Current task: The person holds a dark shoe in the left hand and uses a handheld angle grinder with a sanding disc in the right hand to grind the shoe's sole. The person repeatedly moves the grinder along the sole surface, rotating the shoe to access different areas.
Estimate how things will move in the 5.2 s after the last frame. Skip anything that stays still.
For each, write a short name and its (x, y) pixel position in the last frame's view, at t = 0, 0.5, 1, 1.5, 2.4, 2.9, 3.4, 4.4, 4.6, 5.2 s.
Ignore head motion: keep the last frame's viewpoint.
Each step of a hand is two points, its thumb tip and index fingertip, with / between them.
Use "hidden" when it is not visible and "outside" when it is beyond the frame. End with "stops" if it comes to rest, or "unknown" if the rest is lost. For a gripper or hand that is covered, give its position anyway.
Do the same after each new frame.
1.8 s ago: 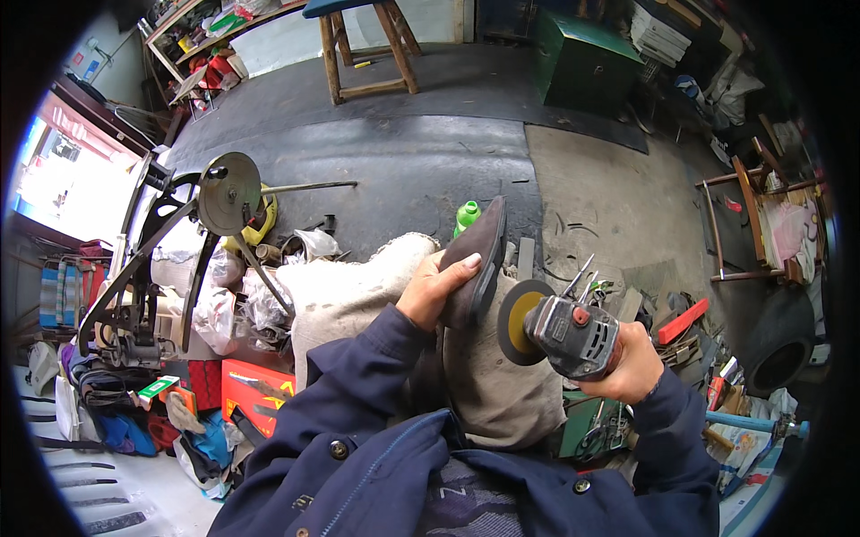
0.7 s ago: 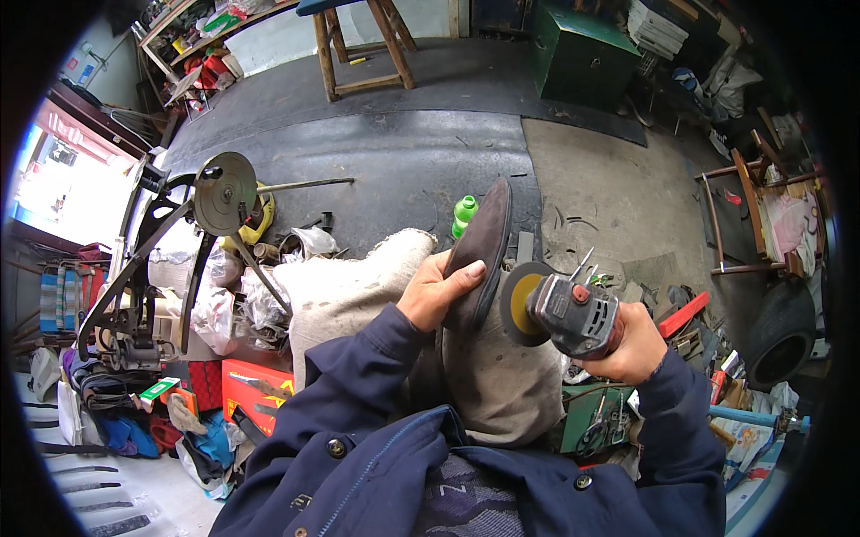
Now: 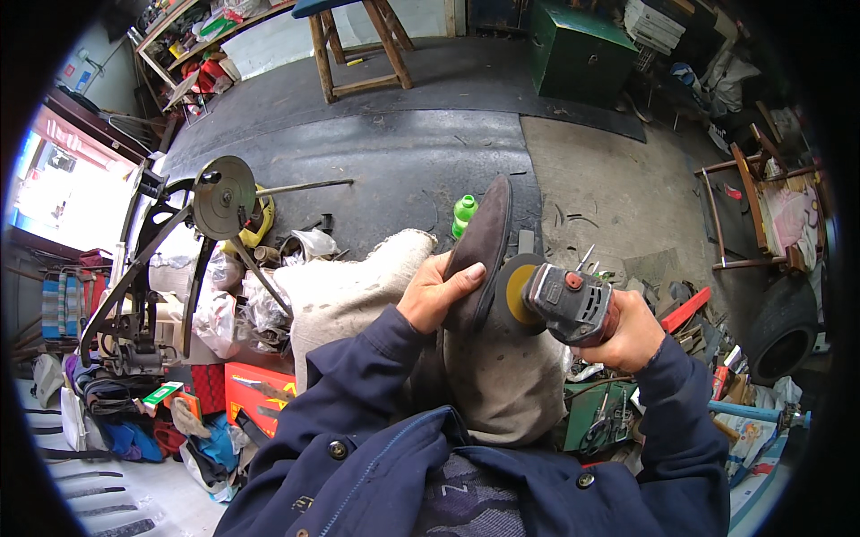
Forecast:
dark brown suede shoe: (481, 252) (477, 254) (477, 254) (476, 252) (477, 253) (477, 254) (477, 252) (475, 251) (464, 256) (431, 259)
angle grinder with sanding disc: (567, 303) (546, 337) (567, 301) (551, 324) (550, 326) (566, 309) (559, 307) (553, 308) (577, 297) (650, 347)
left hand: (477, 268)/(490, 265) (472, 267)/(485, 265) (471, 267)/(485, 266) (470, 265)/(485, 264) (469, 264)/(485, 262) (469, 267)/(485, 263) (470, 269)/(484, 265) (466, 270)/(482, 260) (440, 259)/(463, 249) (393, 250)/(417, 231)
right hand: (575, 357)/(567, 316) (561, 384)/(561, 336) (572, 353)/(569, 318) (568, 372)/(567, 328) (567, 374)/(565, 332) (575, 360)/(571, 326) (571, 355)/(571, 322) (567, 356)/(567, 321) (577, 349)/(572, 302) (645, 348)/(637, 325)

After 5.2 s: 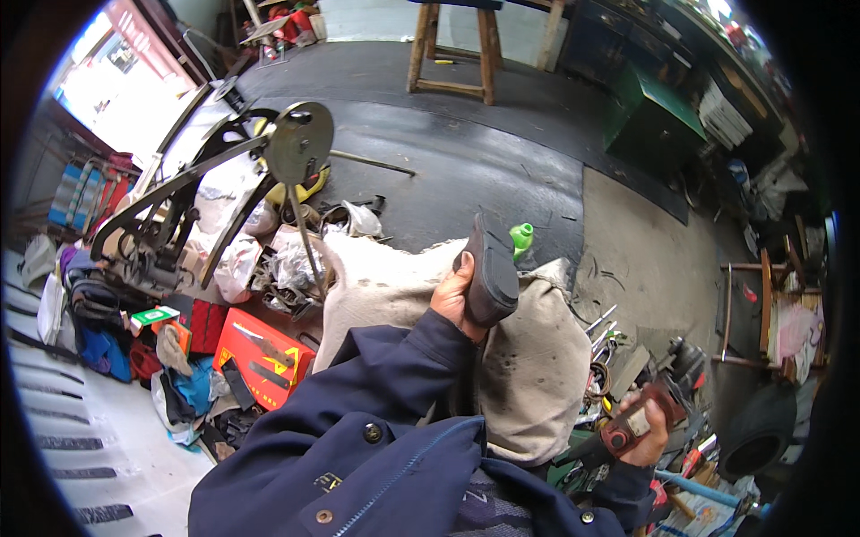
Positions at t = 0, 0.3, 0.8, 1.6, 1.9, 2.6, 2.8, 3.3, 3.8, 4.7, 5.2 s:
dark brown suede shoe: (492, 271) (469, 266) (420, 256) (514, 317) (514, 312) (494, 364) stops
angle grinder with sanding disc: (654, 405) (665, 418) (636, 429) (633, 433) (630, 437) (634, 435) (634, 427) (631, 420) (628, 414) (624, 409) (626, 405)
left hand: (460, 251)/(486, 242) (432, 245)/(465, 234) (374, 243)/(412, 232) (500, 406)/(513, 356) (500, 337)/(515, 330) (500, 310)/(516, 308) (497, 311)/(514, 306) (501, 318)/(517, 312) (511, 316)/(522, 299) (517, 321)/(527, 296) (514, 346)/(519, 286)
right hand: (651, 405)/(648, 384) (669, 415)/(666, 387) (646, 428)/(644, 395) (637, 434)/(637, 405) (637, 433)/(635, 403) (640, 433)/(639, 406) (637, 428)/(635, 401) (630, 419)/(627, 395) (623, 418)/(624, 391) (620, 415)/(623, 387) (618, 412)/(621, 386)

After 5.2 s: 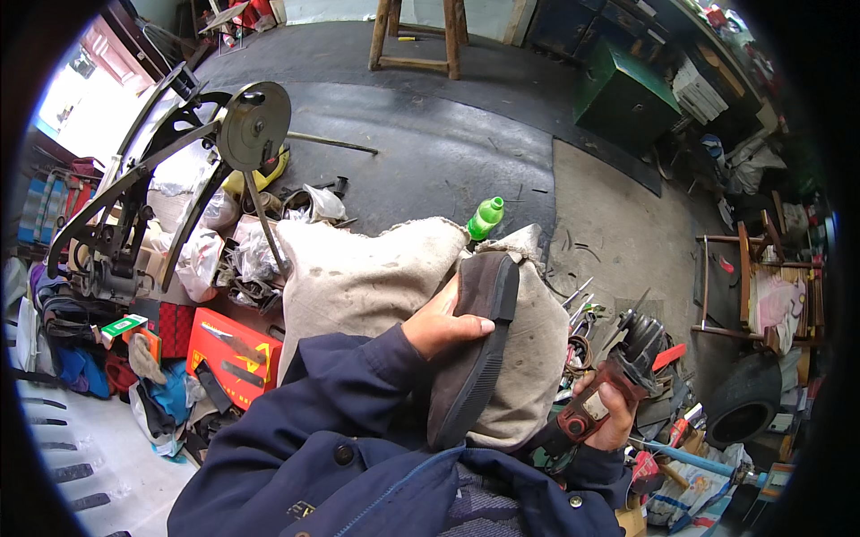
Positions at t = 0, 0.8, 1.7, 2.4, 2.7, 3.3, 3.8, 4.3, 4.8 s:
dark brown suede shoe: (473, 349) (466, 346) (471, 349) (484, 351) (466, 339) (477, 343) (494, 349) (492, 347) (470, 297)
angle grinder with sanding disc: (614, 381) (609, 386) (612, 389) (626, 377) (623, 371) (608, 374) (588, 376) (584, 365) (601, 372)
left hand: (492, 327)/(493, 262) (460, 267)/(486, 272) (433, 287)/(435, 279) (483, 282)/(504, 289) (460, 264)/(486, 268) (475, 276)/(496, 271) (499, 294)/(515, 279) (492, 294)/(509, 276) (422, 288)/(450, 233)
right hand: (606, 389)/(607, 361) (606, 391)/(603, 364) (602, 397)/(604, 365) (598, 399)/(609, 370) (591, 399)/(606, 362) (574, 403)/(593, 369) (567, 415)/(578, 378) (570, 410)/(584, 367) (580, 407)/(585, 372)

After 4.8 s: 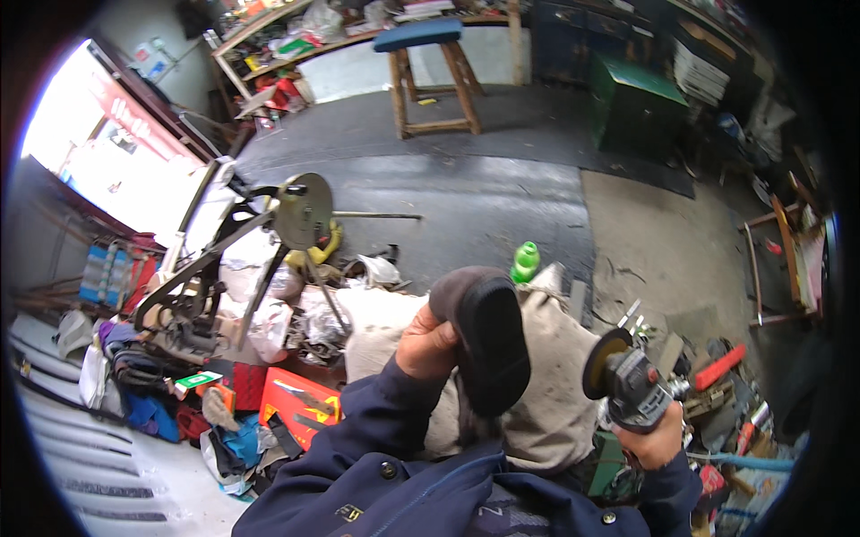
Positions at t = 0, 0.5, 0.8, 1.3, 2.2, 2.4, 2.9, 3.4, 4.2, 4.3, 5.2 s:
dark brown suede shoe: (484, 336) (438, 308) (305, 296) (318, 370) (318, 330) stops
dark brown suede shoe: (480, 423) (480, 423) (480, 423) (480, 423) (480, 423) (480, 423) (481, 394) (516, 387) (524, 374) stops
angle grinder with sanding disc: (634, 391) (638, 387) (662, 374) (653, 363) (639, 384) (640, 393) (638, 394) (645, 404) (636, 383) (630, 383) (608, 376)
left hand: (449, 333)/(470, 286) (412, 315)/(418, 262) (276, 290)/(295, 263) (342, 384)/(329, 372) (342, 363)/(347, 357) (423, 417)/(425, 403) (443, 406)/(454, 404) (503, 320)/(522, 302) (525, 311)/(545, 308) (521, 313)/(543, 310) (531, 317)/(547, 305)
right hand: (616, 427)/(619, 393) (620, 425)/(625, 398) (636, 411)/(641, 388) (631, 395)/(633, 385) (621, 413)/(630, 391) (612, 423)/(621, 400) (604, 428)/(613, 408) (611, 432)/(624, 412) (616, 426)/(621, 393) (615, 426)/(618, 390) (613, 419)/(625, 374)

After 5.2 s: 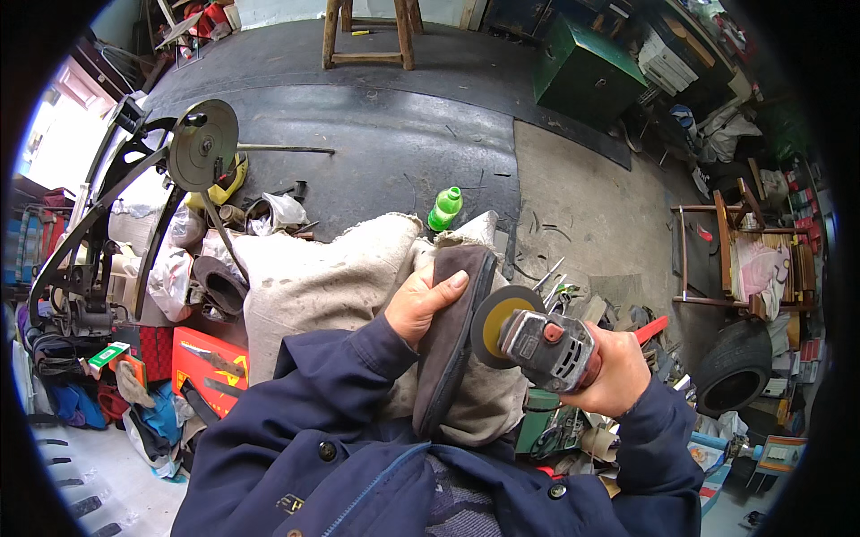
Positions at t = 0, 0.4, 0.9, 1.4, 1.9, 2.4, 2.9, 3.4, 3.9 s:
angle grinder with sanding disc: (546, 346) (550, 340) (562, 304) (542, 337) (560, 298) (544, 325) (558, 307) (540, 328) (552, 285)
right hand: (551, 393)/(564, 345) (556, 386)/(565, 339) (563, 357)/(572, 321) (558, 383)/(563, 332) (565, 351)/(572, 314) (564, 371)/(570, 328) (571, 356)/(577, 318) (562, 375)/(567, 329) (572, 334)/(573, 303)

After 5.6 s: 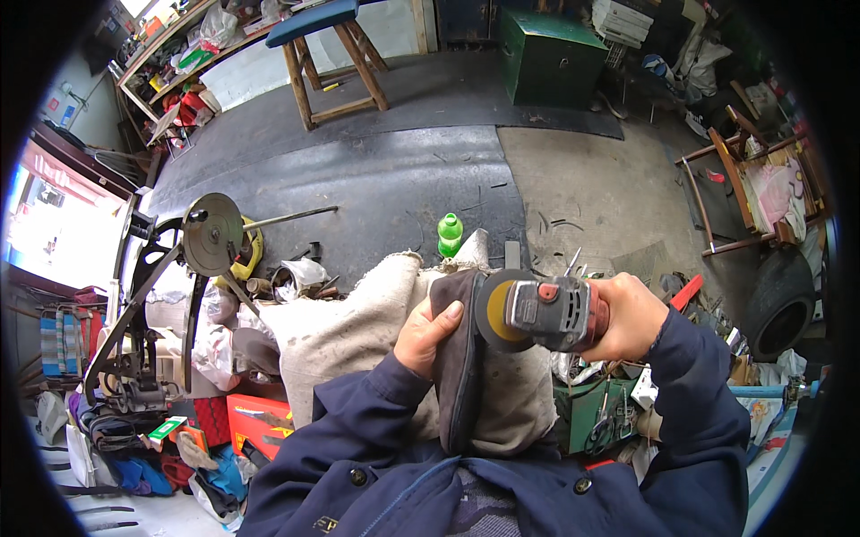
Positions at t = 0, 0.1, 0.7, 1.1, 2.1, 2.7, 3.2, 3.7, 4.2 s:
angle grinder with sanding disc: (550, 311) (554, 293) (549, 300) (562, 309) (548, 337) (548, 339) (564, 297) (550, 298) (552, 305)
right hand: (576, 354)/(570, 311) (577, 340)/(576, 307) (577, 343)/(573, 309) (582, 355)/(571, 313) (574, 377)/(576, 332) (579, 376)/(576, 331) (586, 346)/(578, 306) (578, 344)/(570, 308) (583, 350)/(571, 319)

